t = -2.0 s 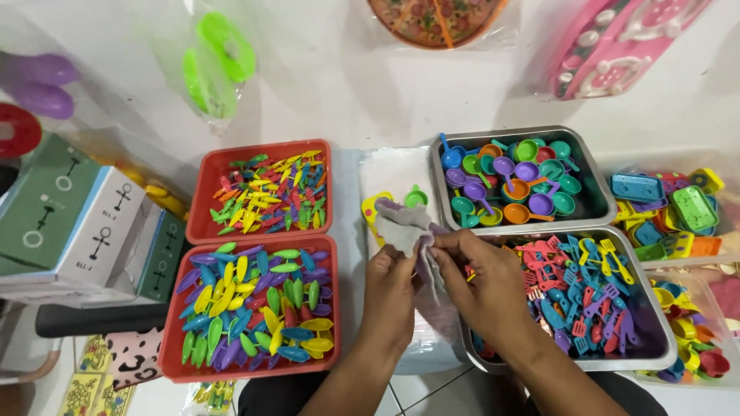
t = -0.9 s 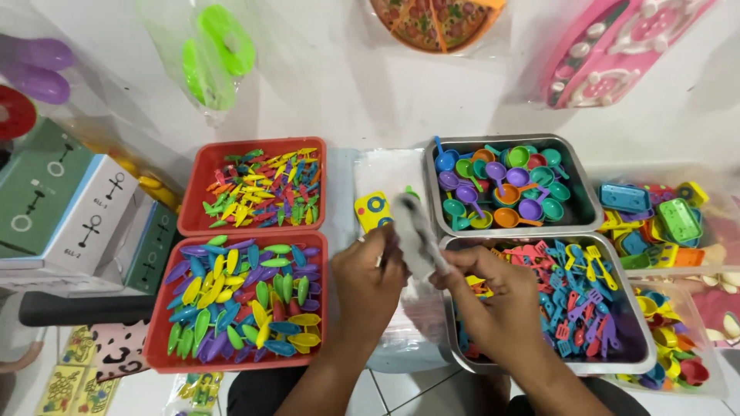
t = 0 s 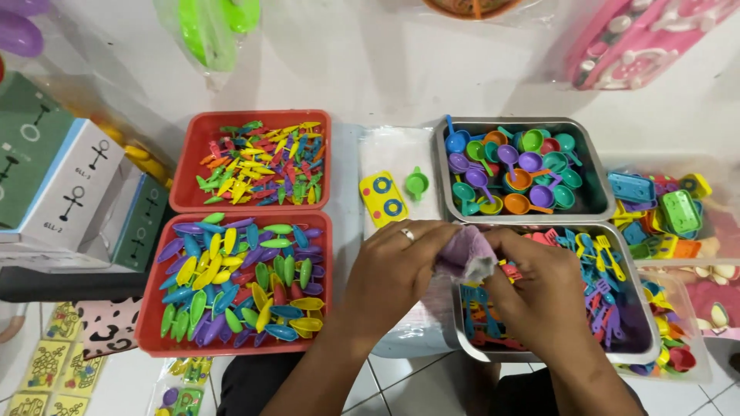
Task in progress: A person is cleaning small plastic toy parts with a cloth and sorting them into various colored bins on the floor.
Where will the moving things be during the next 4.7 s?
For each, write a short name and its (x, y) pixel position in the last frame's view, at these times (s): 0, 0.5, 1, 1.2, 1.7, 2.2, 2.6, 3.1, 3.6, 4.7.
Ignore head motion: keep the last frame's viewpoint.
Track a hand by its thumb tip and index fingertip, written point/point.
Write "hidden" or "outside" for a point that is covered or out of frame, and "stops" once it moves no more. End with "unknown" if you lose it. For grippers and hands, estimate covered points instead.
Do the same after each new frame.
purple and grey cleaning cloth: (467, 253) (414, 206) (446, 218) (458, 224) (350, 194) (321, 213) (348, 208) (355, 208) (364, 206) (352, 195)
teal toy frying pan: hidden (434, 217) (457, 213) (467, 212) (489, 209) (425, 218) stops
pink toy cutlery set (knife, spoon, spatula): hidden hidden hidden hidden hidden hidden hidden hidden (548, 252) (563, 224)
left hand: (429, 255)/(455, 226) (416, 241)/(425, 227) (432, 244)/(437, 255) (449, 254)/(454, 258) (344, 203)/(359, 197) (257, 172)/(318, 169) (356, 192)/(338, 193) (369, 190)/(349, 194) (376, 191)/(359, 185) (360, 192)/(359, 191)
right hand: (482, 270)/(468, 247) (438, 255)/(435, 240) (456, 236)/(461, 241) (476, 232)/(479, 232) (513, 189)/(517, 173) (423, 192)/(423, 177) (561, 227)/(562, 243) (550, 272)/(560, 243) (545, 272)/(545, 263) (583, 226)/(583, 219)

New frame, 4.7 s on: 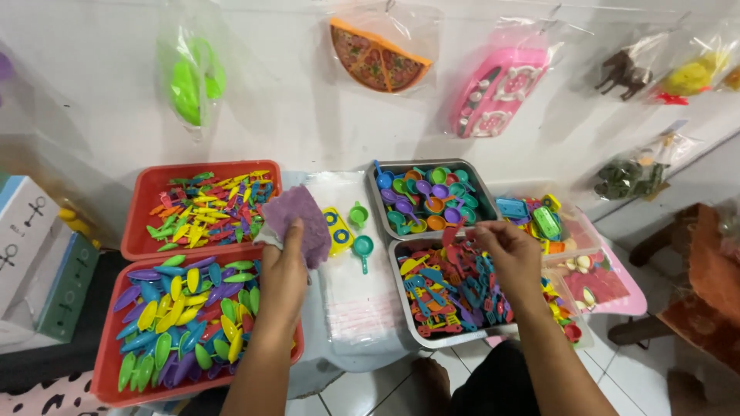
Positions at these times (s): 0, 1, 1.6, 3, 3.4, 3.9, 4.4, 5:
purple and grey cleaning cloth: (297, 224) (366, 264) (367, 265) (379, 272) (375, 264) (371, 267) (348, 250) (374, 263)
pink toy cutlery set (knife, spoon, spatula): (456, 235) (389, 268) (389, 262) (404, 278) (394, 273) (388, 282) (392, 250) (405, 247)
left hand: (306, 217)/(301, 223) (375, 278)/(375, 274) (375, 273)/(370, 276) (383, 277)/(384, 263) (374, 276)/(383, 258) (374, 261)/(376, 257) (328, 226)/(347, 238) (356, 248)/(366, 255)
right hand: (468, 234)/(467, 229) (395, 258)/(391, 242) (395, 265)/(388, 239) (397, 261)/(391, 248) (397, 262)/(386, 233) (390, 275)/(384, 250) (404, 250)/(406, 241) (420, 234)/(420, 228)

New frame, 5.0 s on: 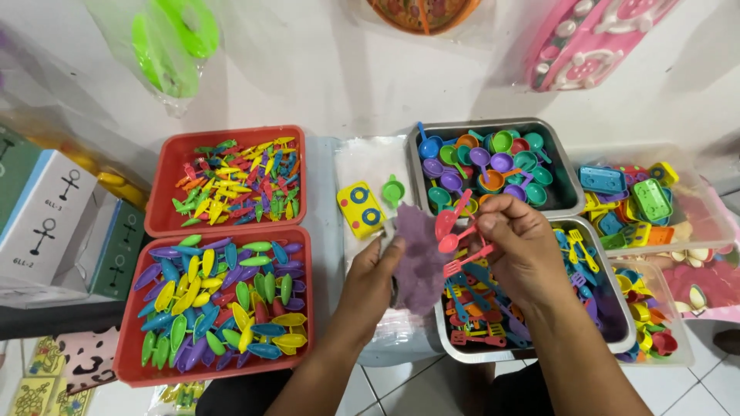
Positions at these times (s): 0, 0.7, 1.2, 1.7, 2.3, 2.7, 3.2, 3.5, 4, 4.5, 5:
purple and grey cleaning cloth: (416, 257) (419, 237) (402, 263) (398, 259) (400, 266) (389, 242) (407, 250) (393, 251) (391, 254) (404, 261) (385, 242)
pink toy cutlery set (knife, spoon, spatula): (459, 236) (434, 219) (426, 232) (434, 238) (425, 233) (447, 215) (422, 214) (426, 222) (420, 233) (441, 223) (453, 229)
left hand: (393, 237)/(407, 245) (387, 225)/(409, 235) (412, 252)/(404, 238) (394, 254)/(402, 249) (406, 247)/(405, 238) (380, 226)/(388, 243) (405, 228)/(411, 236) (386, 222)/(390, 261) (381, 222)/(387, 236) (422, 251)/(401, 254) (375, 219)/(384, 241)
right hand: (480, 221)/(482, 212) (457, 217)/(468, 213) (432, 244)/(445, 236) (435, 245)/(448, 239) (431, 244)/(439, 236) (458, 225)/(461, 216) (432, 229)/(440, 217) (415, 255)/(422, 227) (416, 254)/(417, 251) (434, 236)/(437, 236) (464, 218)/(463, 209)

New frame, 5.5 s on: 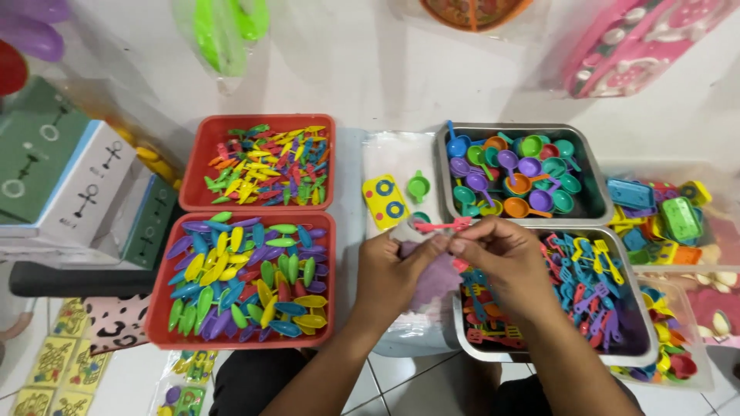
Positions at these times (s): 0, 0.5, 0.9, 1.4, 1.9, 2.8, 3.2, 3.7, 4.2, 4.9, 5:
purple and grey cleaning cloth: (429, 266) (341, 223) (393, 239) (426, 207) (519, 201) (498, 208) (498, 208) (466, 229) (451, 219) (470, 250) (468, 250)
pink toy cutlery set (knife, spoon, spatula): (451, 235) (449, 231) (437, 225) (422, 218) (408, 211) stops
small yellow toy cutlery piece: hidden hidden hidden hidden hidden hidden (252, 150) (459, 227) (452, 229) (444, 230) (444, 230)
left hand: (441, 238)/(424, 258) (301, 176)/(342, 186) (371, 229)/(376, 225) (412, 274)/(413, 187) (270, 186)/(275, 166) (242, 175)/(239, 162) (245, 161)/(246, 140) (456, 229)/(450, 206) (443, 229)/(436, 215) (452, 243)/(446, 231) (450, 244)/(447, 230)
right hand: (449, 244)/(458, 237) (472, 216)/(480, 205) (428, 227)/(436, 190) (434, 243)/(424, 207) (554, 191)/(544, 175) (528, 195)/(517, 184) (523, 196)/(515, 180) (497, 219)/(483, 206) (458, 241)/(462, 200) (470, 239)/(463, 235) (469, 239)/(465, 237)

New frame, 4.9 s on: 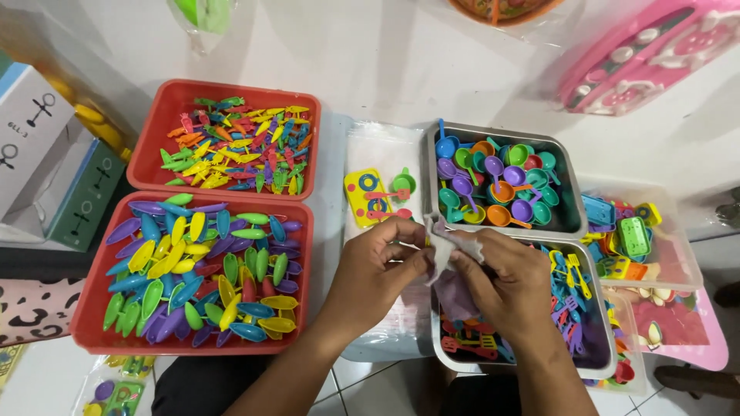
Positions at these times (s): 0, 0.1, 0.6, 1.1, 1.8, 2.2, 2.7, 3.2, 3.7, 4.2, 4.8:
purple and grey cleaning cloth: (453, 263) (451, 264) (454, 269) (458, 250) (437, 233) (431, 245) (443, 248) (450, 244) (511, 212) (561, 232) (470, 231)
small yellow toy cutlery piece: (428, 240) (428, 240) hidden hidden (424, 224) (434, 231) (446, 236) (433, 226) (401, 210) (394, 221) (394, 221)
left hand: (436, 256)/(429, 241) (434, 256)/(431, 240) (431, 263)/(431, 241) (445, 271)/(441, 244) (419, 246)/(423, 229) (419, 251)/(394, 223) (431, 260)/(400, 215) (434, 251)/(433, 238) (400, 228)/(391, 219) (405, 246)/(389, 212) (219, 243)/(210, 234)
right hand: (454, 252)/(448, 248) (453, 252)/(449, 250) (447, 252)/(448, 253) (460, 244)/(456, 246) (446, 248)/(445, 230) (452, 257)/(442, 231) (464, 261)/(456, 234) (452, 256)/(456, 241) (570, 210)/(515, 194) (626, 238)/(584, 198) (476, 229)/(474, 220)

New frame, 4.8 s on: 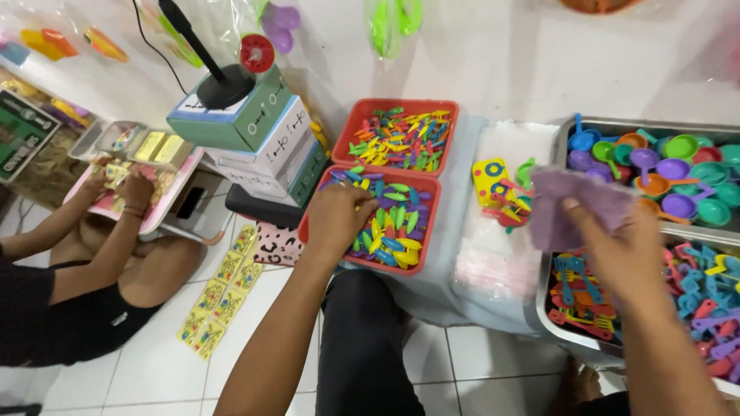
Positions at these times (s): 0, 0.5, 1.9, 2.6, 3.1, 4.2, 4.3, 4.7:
purple and grey cleaning cloth: (578, 208) (555, 222) (544, 233) (509, 231) (549, 238) (533, 227) (538, 230) (543, 241)
left hand: (371, 202)/(367, 196) (351, 203)/(347, 201) (528, 213)/(536, 187) (507, 223)/(520, 211) (511, 213)/(515, 208) (507, 195)/(533, 189) (518, 209)/(534, 191) (521, 215)/(543, 201)
right hand: (583, 205)/(584, 198) (562, 224)/(559, 218) (554, 243)/(547, 210) (528, 241)/(533, 217) (547, 245)/(551, 217) (549, 213)/(542, 198) (546, 221)/(546, 204) (554, 215)/(552, 211)

